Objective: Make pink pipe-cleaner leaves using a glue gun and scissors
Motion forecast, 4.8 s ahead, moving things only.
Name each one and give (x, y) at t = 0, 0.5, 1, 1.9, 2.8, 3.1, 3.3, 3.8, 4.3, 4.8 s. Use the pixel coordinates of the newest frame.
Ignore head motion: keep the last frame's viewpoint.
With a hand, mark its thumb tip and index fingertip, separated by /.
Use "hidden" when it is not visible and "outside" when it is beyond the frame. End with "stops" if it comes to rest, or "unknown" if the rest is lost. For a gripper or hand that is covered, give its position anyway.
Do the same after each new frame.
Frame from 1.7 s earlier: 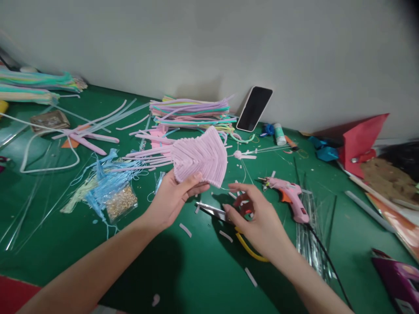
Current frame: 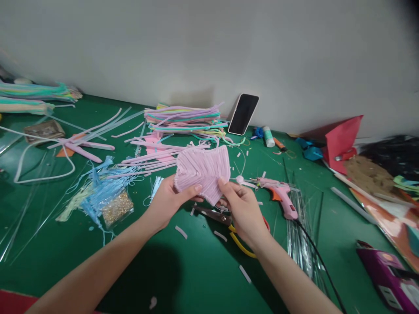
pink pipe-cleaner leaf on clear stem: (204, 172) (203, 171) (200, 174) (207, 185) (214, 164) (218, 165) (220, 167) (225, 172) (226, 174) (226, 176)
left hand: (203, 187)/(202, 182) (201, 184)/(201, 177) (194, 179)/(205, 174) (197, 175)/(205, 183) (207, 192)/(208, 190) (204, 185)/(204, 188) (201, 180)/(199, 179) (206, 186)/(198, 180) (202, 181)/(199, 183) (204, 180)/(201, 183)
right hand: (217, 182)/(215, 195) (219, 184)/(214, 195) (224, 198)/(222, 168) (220, 184)/(218, 189) (224, 186)/(222, 191) (217, 190)/(214, 193) (219, 191)/(217, 195) (211, 190)/(209, 192) (211, 192)/(211, 196) (209, 194)/(209, 198)

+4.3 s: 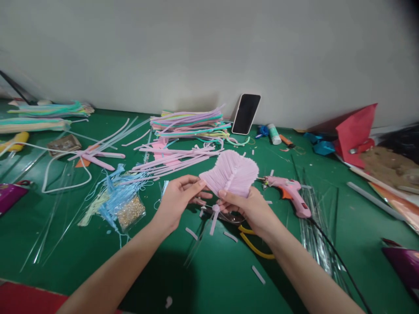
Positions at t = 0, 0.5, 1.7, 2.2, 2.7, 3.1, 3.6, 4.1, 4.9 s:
pink pipe-cleaner leaf on clear stem: (231, 174) (232, 177) (206, 183) (207, 183) (206, 183) (202, 193) (201, 189) (215, 175) (214, 173)
left hand: (209, 182)/(205, 185) (210, 181)/(207, 184) (212, 190)/(210, 182) (213, 190)/(211, 180) (212, 190)/(210, 182) (210, 190)/(208, 184) (204, 180)/(204, 180) (206, 180)/(210, 183) (185, 163)/(208, 179)
right hand: (218, 193)/(218, 197) (216, 195)/(216, 198) (229, 195)/(230, 184) (224, 200)/(223, 186) (236, 189)/(232, 189) (223, 199)/(227, 207) (225, 192)/(225, 202) (239, 182)/(234, 193) (236, 186)/(232, 192)

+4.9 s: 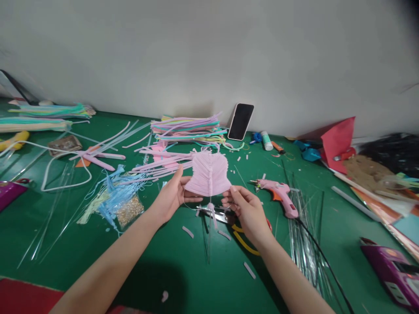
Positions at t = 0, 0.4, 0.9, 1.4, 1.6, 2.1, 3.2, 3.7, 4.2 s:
pink pipe-cleaner leaf on clear stem: (210, 174) (209, 175) (210, 174) (204, 182) (209, 196) (209, 204) (203, 183) stops
left hand: (185, 165)/(205, 180) (189, 167)/(204, 180) (197, 175)/(205, 182) (198, 177)/(202, 177) (207, 190)/(208, 189) (213, 196)/(212, 192) (189, 178)/(206, 177) (203, 189)/(203, 177) (205, 190)/(205, 180)
right hand: (231, 186)/(227, 193) (231, 187)/(227, 193) (226, 191)/(225, 194) (234, 184)/(228, 184) (230, 183)/(224, 185) (220, 191)/(220, 200) (229, 202)/(218, 200) (233, 188)/(228, 194) (231, 189)/(229, 195)

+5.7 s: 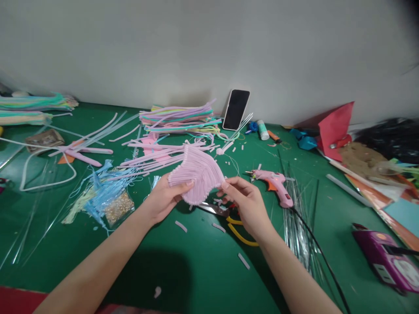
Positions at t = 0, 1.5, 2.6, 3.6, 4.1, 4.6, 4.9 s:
pink pipe-cleaner leaf on clear stem: (197, 175) (203, 185) (205, 188) (206, 184) (205, 183) (203, 175) (194, 176)
left hand: (196, 183)/(196, 173) (202, 189)/(207, 181) (204, 194)/(208, 188) (203, 191)/(206, 184) (204, 192)/(205, 184) (186, 164)/(200, 169) (190, 172)/(195, 169)
right hand: (221, 185)/(221, 186) (221, 187)/(221, 189) (215, 200)/(221, 204) (218, 194)/(223, 197) (214, 195)/(215, 195) (228, 188)/(215, 182) (230, 188)/(225, 165)

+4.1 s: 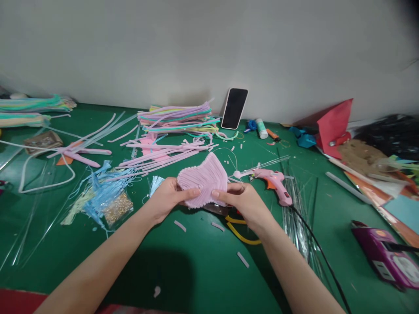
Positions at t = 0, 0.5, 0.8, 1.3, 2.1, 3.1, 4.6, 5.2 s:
pink pipe-cleaner leaf on clear stem: (204, 182) (200, 175) (192, 176) (196, 182) (192, 181) (199, 189) (182, 184) (197, 178)
scissors with red and yellow handles: (227, 214) (227, 214) (227, 214) (227, 214) (236, 195) (240, 197) (238, 195) (238, 195)
left hand: (203, 192)/(203, 184) (184, 164)/(198, 169) (188, 172)/(194, 169) (188, 170)/(197, 177) (185, 169)/(192, 171) (198, 189)/(197, 177) (183, 176)/(182, 168) (181, 168)/(186, 168)
right hand: (212, 195)/(213, 194) (226, 187)/(213, 182) (228, 187)/(223, 164) (207, 190)/(207, 196) (221, 197)/(226, 182) (220, 196)/(218, 197) (244, 178)/(240, 175) (210, 196)/(212, 200)

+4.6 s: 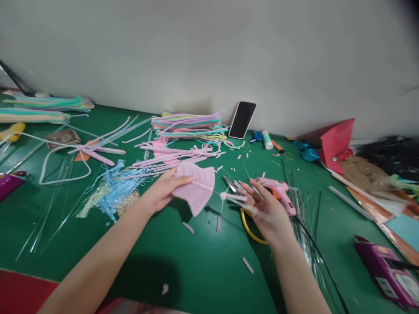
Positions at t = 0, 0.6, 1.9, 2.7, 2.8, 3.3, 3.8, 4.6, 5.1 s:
pink pipe-cleaner leaf on clear stem: (196, 186) (209, 182) (210, 193) (210, 193) (212, 196) (220, 182) (223, 183) (203, 186) (204, 193)
single long pink pipe cleaner: hidden hidden hidden hidden hidden (173, 142) (179, 168) (182, 169) (185, 175)
left hand: (196, 179)/(195, 172) (194, 171)/(198, 172) (215, 203)/(214, 181) (171, 164)/(172, 163) (170, 161)/(173, 160) (170, 146)/(169, 147) (203, 169)/(197, 169) (204, 176)/(199, 178) (208, 182)/(202, 184)
right hand: (253, 185)/(248, 182) (220, 199)/(220, 204) unknown

